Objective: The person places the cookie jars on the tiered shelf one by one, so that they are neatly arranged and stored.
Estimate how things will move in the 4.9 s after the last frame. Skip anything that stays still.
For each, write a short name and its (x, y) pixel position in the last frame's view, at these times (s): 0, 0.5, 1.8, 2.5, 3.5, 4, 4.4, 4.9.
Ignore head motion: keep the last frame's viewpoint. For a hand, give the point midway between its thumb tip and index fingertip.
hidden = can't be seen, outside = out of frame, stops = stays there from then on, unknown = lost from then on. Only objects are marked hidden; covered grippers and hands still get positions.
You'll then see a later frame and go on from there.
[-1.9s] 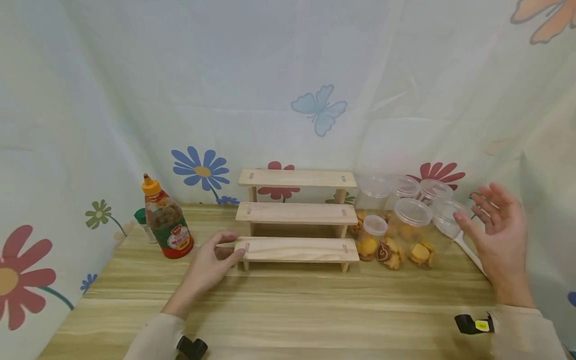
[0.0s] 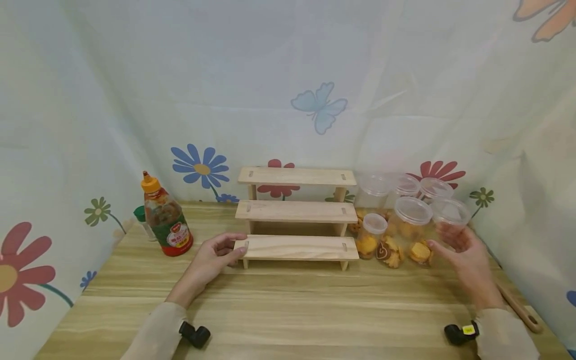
tall clear jar of round yellow cookies: (436, 231) (453, 218) (398, 125) (304, 129) (266, 143) stops
right hand: (425, 234) (443, 218) (385, 127) (296, 130) (262, 147) (261, 149) (262, 152) (270, 158)

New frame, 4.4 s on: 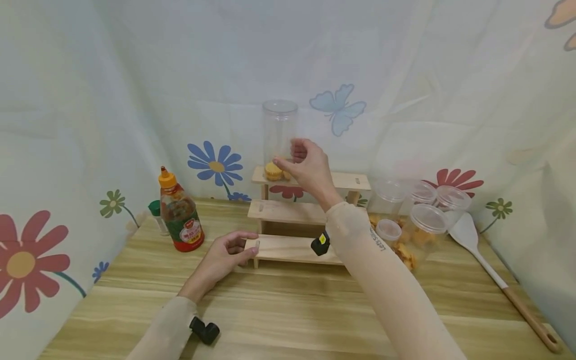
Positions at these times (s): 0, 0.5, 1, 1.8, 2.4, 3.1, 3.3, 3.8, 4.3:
tall clear jar with chocolate heart cookie: (416, 237) (416, 237) (416, 237) (416, 237) (418, 241) (415, 240) (416, 240) (421, 237) (441, 212)
right hand: (277, 152) (286, 158) (336, 160) (424, 193) (417, 223) (407, 233) (406, 237) (410, 236) (430, 211)

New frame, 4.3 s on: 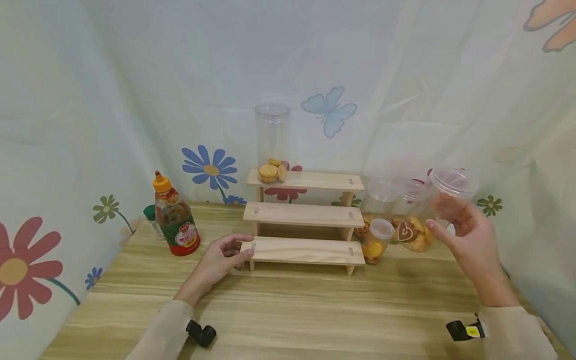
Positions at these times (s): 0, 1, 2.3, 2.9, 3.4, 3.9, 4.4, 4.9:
tall clear jar with chocolate heart cookie: (430, 209) (366, 161) (311, 148) stops
right hand: (421, 209) (356, 152) (308, 150) (307, 153) (313, 159) (346, 163) (375, 187) (384, 214)

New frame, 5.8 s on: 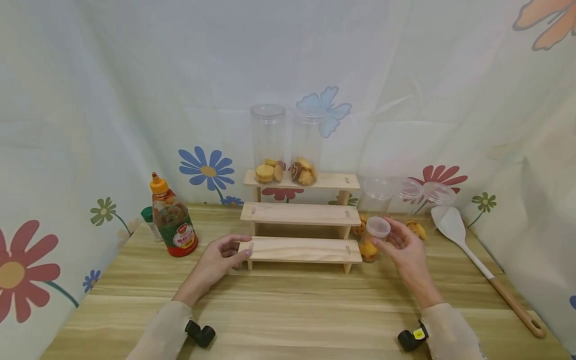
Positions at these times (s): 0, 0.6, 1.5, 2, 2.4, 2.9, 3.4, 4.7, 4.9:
small clear jar of orange cookies: (373, 239) (374, 239) (382, 228) (386, 222) (379, 209) (356, 178) (342, 167) stops
right hand: (369, 228) (366, 235) (375, 225) (378, 217) (371, 206) (348, 173) (335, 165) (334, 161) (343, 156)

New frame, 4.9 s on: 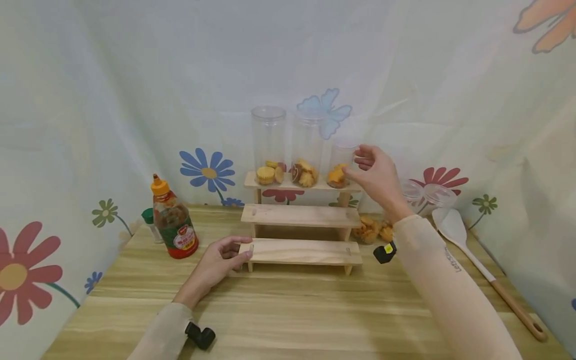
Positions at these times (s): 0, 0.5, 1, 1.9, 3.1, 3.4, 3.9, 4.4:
tall clear jar of mixed golden cookies: (429, 210) (429, 210) (429, 210) (429, 210) (428, 215) (428, 215) (439, 203) (450, 192)
right hand: (344, 158) (372, 164) (417, 174) (443, 189) (416, 211) (417, 211) (430, 200) (438, 188)

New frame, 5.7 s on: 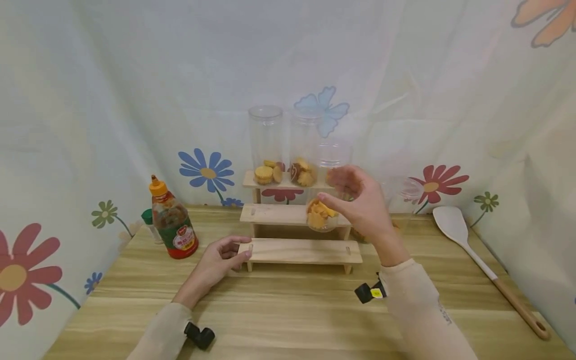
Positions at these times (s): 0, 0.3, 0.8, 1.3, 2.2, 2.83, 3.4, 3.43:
tall clear jar of mixed golden cookies: (328, 188) (296, 185) (264, 187) stops
right hand: (318, 185) (287, 181) (260, 181) (259, 184) (261, 192) (271, 198) (319, 191) (322, 191)

